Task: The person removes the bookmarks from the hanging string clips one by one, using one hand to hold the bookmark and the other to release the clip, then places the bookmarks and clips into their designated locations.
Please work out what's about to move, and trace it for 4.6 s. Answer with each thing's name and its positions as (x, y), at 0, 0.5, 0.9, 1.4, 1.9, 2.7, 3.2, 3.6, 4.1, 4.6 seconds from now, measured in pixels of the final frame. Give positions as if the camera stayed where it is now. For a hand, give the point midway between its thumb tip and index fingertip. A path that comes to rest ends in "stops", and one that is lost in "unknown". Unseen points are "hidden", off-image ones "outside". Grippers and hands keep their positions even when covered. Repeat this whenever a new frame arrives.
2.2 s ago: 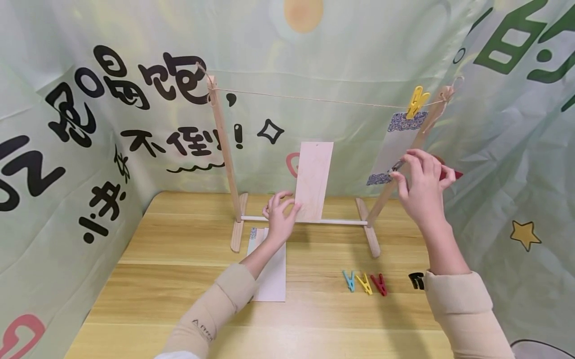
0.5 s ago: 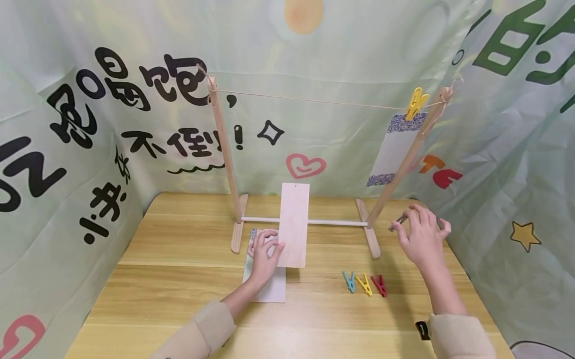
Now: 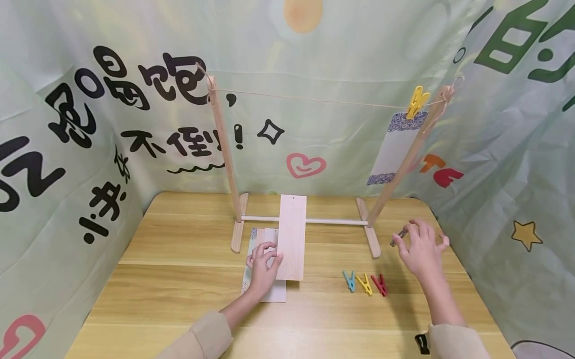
pale pink bookmark: (291, 237) (291, 250) (287, 258) (285, 262) (282, 264) (283, 263) (284, 263) stops
gray clothespin: (399, 236) (399, 251) (401, 262) (400, 274) (396, 286) (394, 287) (394, 288) hidden hidden hidden
left hand: (287, 259) (286, 272) (284, 279) (283, 282) (279, 281) (277, 283) (277, 281) stops
right hand: (406, 235) (405, 249) (406, 260) (406, 269) (403, 272) (400, 274) stops

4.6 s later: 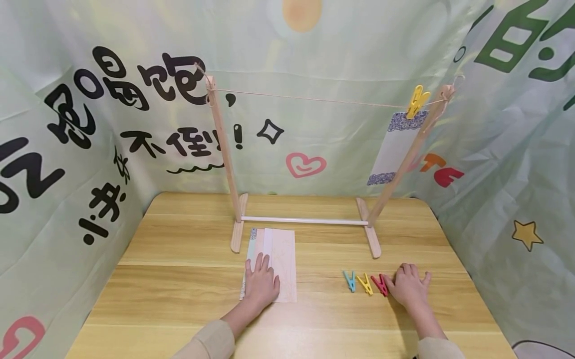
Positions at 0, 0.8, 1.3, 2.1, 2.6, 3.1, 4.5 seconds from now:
left hand: (278, 277) (280, 270) (290, 253) (317, 226) (330, 208) (344, 194) (373, 168)
right hand: (398, 276) (399, 278) (405, 256) (418, 202) (430, 170) (444, 136) (434, 90)

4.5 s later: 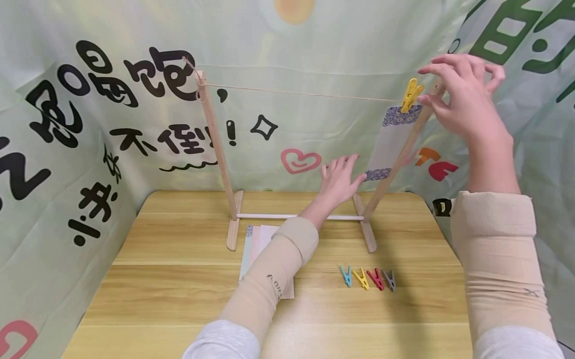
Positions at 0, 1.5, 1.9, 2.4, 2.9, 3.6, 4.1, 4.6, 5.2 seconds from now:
white bookmark with blue patterned ends: (391, 144) (390, 145) (389, 148) (387, 148) (383, 150) (367, 162) (354, 174) (341, 189) (324, 208)
yellow clothespin: (411, 95) (411, 96) (411, 95) (411, 95) (417, 86) (427, 102) (419, 128) (411, 154) (402, 183)
left hand: (368, 164) (377, 165) (376, 165) (377, 167) (373, 168) (359, 180) (347, 191) (336, 206) (319, 226)
right hand: (429, 84) (422, 83) (423, 84) (421, 83) (430, 73) (440, 95) (431, 124) (419, 151) (406, 185)

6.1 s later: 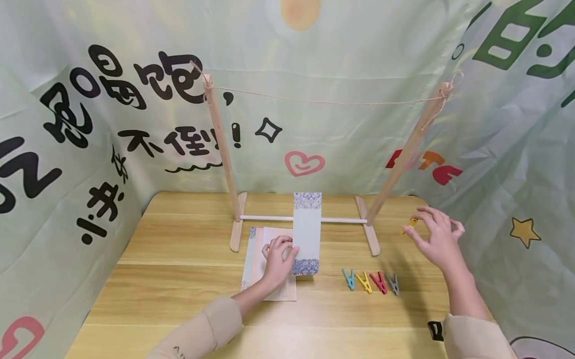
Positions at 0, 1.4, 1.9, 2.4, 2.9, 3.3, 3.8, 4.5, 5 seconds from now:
white bookmark with blue patterned ends: (307, 233) (294, 257) (292, 261) stops
yellow clothespin: (411, 225) (418, 266) (414, 281) (411, 284) stops
left hand: (303, 250) (292, 272) (289, 274) stops
right hand: (414, 225) (419, 266) (417, 274) (415, 277) stops

